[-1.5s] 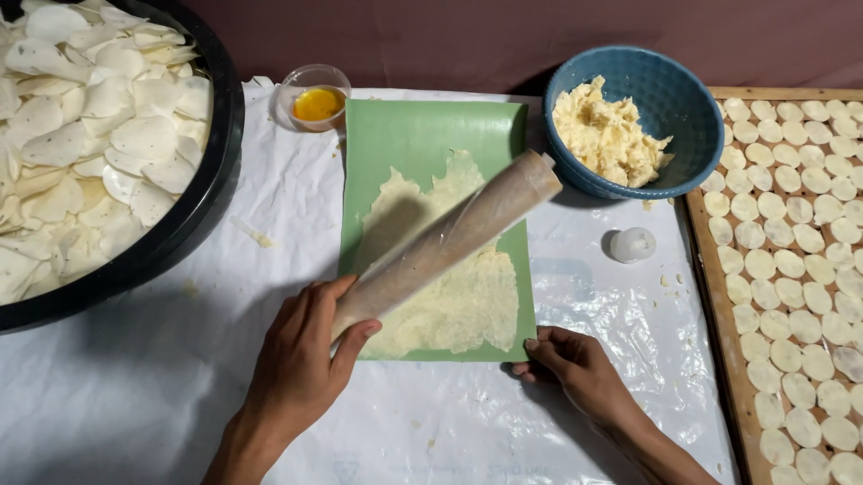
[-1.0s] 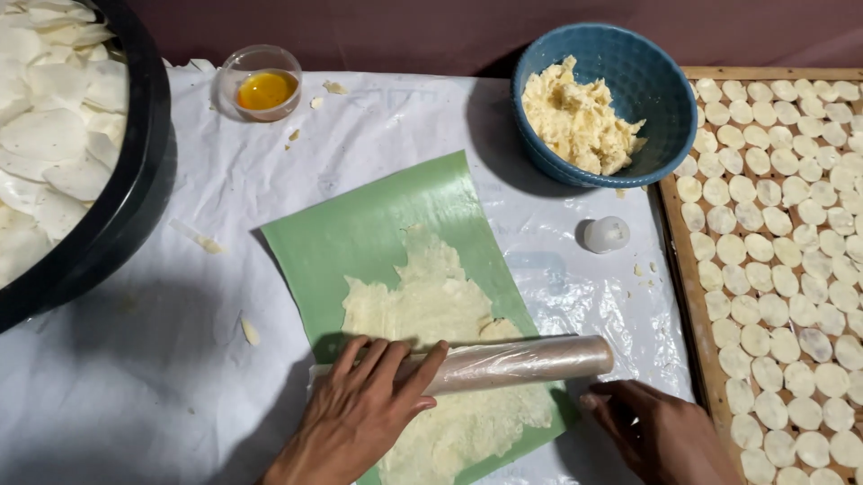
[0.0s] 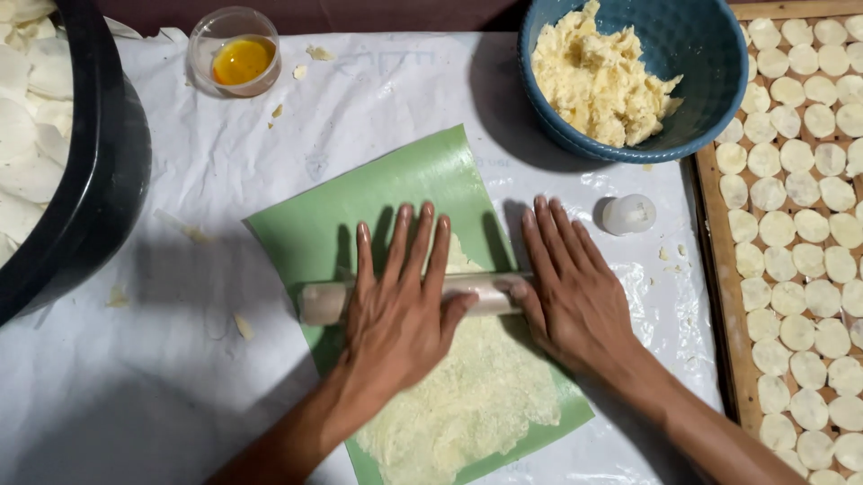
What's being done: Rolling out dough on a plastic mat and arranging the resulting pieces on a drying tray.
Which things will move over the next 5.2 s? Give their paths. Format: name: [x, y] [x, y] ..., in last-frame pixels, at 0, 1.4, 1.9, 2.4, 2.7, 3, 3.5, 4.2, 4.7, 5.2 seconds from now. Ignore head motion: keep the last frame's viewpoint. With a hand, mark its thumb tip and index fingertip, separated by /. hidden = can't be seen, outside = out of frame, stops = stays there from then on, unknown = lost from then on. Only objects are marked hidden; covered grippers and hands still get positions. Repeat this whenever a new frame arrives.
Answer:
plastic-wrapped rolling pin: [452, 295] [444, 319] [454, 383] [367, 303] [338, 282] [323, 271] [332, 280] [324, 290] [358, 260] [379, 239]
small lump of dough: hidden hidden hidden hidden hidden hidden [630, 57] [473, 211] [466, 221] [456, 226]
left hand: [473, 289]/[438, 218] [433, 291]/[389, 214] [434, 425]/[415, 367] [333, 394]/[322, 349] unknown
right hand: [510, 282]/[529, 210] [503, 288]/[531, 204] [582, 317]/[566, 265] [518, 183]/[522, 158] [493, 192]/[491, 180] [564, 114]/[577, 91] [639, 62]/[640, 44] [489, 206]/[494, 189] [493, 260]/[499, 212] [460, 222]/[484, 214]

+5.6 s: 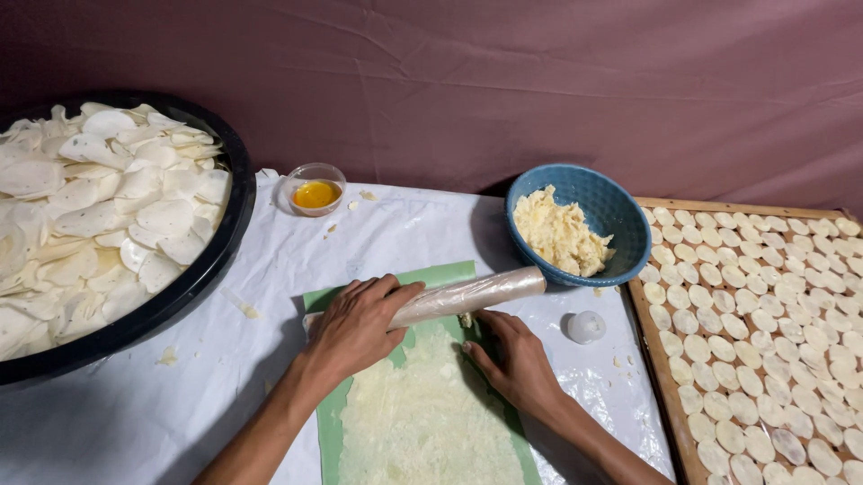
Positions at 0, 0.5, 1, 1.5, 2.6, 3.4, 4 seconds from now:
plastic-wrapped rolling pin: [425, 303] [423, 302] [423, 310] [427, 304] [431, 352] [432, 365] [445, 399]
left hand: [394, 329]/[414, 285] [403, 322]/[432, 284] [428, 346]/[442, 296] [441, 311]/[426, 265] [451, 355]/[426, 305] [464, 386]/[420, 327] [480, 470]/[437, 393]
right hand: [471, 350]/[479, 315] [484, 276]/[485, 276] [467, 277]/[481, 236] [472, 272]/[488, 236] [493, 336]/[493, 283] [501, 367]/[500, 307] [536, 437]/[523, 365]

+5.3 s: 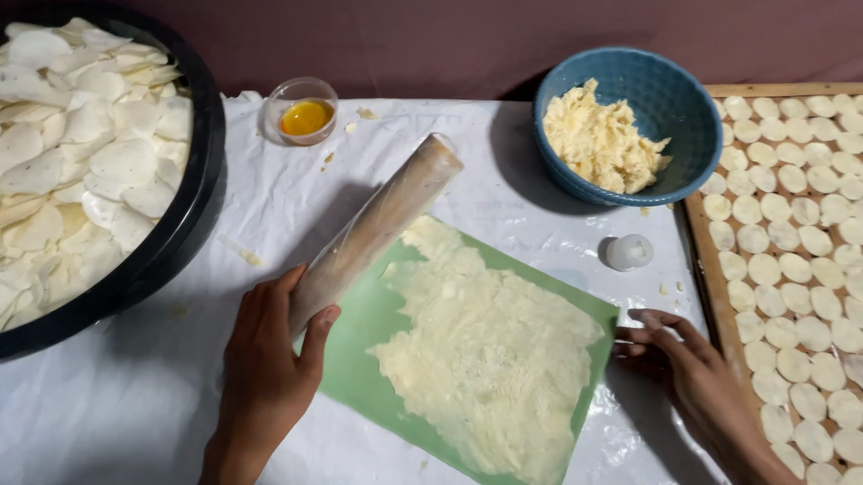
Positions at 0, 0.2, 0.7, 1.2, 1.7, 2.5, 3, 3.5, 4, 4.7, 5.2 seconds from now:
plastic-wrapped rolling pin: [353, 252] [335, 253] [335, 263] [383, 267] [383, 266] [380, 282] [380, 289] [384, 246] [382, 298] [378, 237] [373, 261]
green plastic mat with flattened dough: [461, 353] [457, 350] [525, 343] [516, 338] stops
left hand: [327, 317]/[298, 271] [316, 325]/[287, 281] [320, 327]/[291, 286] [370, 292]/[379, 251] [384, 261]/[366, 230] [395, 294]/[363, 233] [398, 303]/[357, 247] [404, 216]/[380, 175] [396, 322]/[361, 261] [387, 178]/[365, 153] [380, 252]/[361, 203]
right hand: [647, 334]/[633, 320] [612, 356]/[598, 350] [665, 284]/[653, 275] [538, 248]/[546, 229] [435, 238]/[458, 184] [438, 292]/[451, 224] [441, 302]/[454, 236] [433, 221]/[463, 169] [429, 354]/[433, 282] [425, 186]/[452, 153] [427, 265]/[443, 198]

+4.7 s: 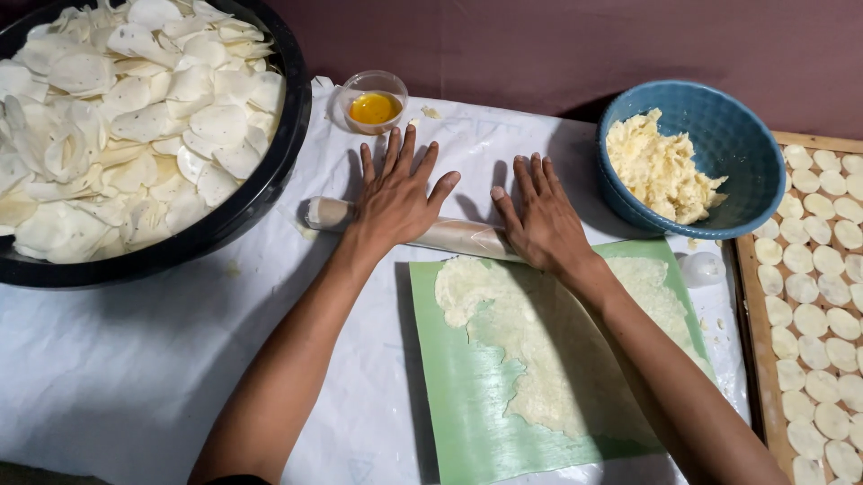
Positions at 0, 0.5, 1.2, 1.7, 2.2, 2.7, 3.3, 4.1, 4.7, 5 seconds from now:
plastic-wrapped rolling pin: [434, 232] [431, 253] [421, 249] [432, 222] [437, 284] [436, 316] [425, 333] [366, 270] [366, 263] [367, 261]
small pinch of dough: hidden hidden hidden hidden hidden hidden hidden [683, 143] [484, 296] [484, 297]
left hand: [454, 176]/[432, 149] [440, 245]/[428, 195] [432, 232]/[417, 196] [421, 237]/[425, 203] [442, 271]/[432, 246] [451, 348]/[431, 286] [424, 355]/[417, 307] [380, 278]/[362, 247] [385, 267]/[360, 240] [384, 268]/[361, 239]
right hand: [492, 188]/[518, 161] [482, 265]/[507, 203] [477, 262]/[497, 203] [486, 237]/[491, 207] [498, 303]/[511, 265] [487, 338]/[509, 264] [702, 225]/[721, 202] [682, 143]/[689, 136] [494, 309]/[488, 298] [500, 333]/[484, 286]

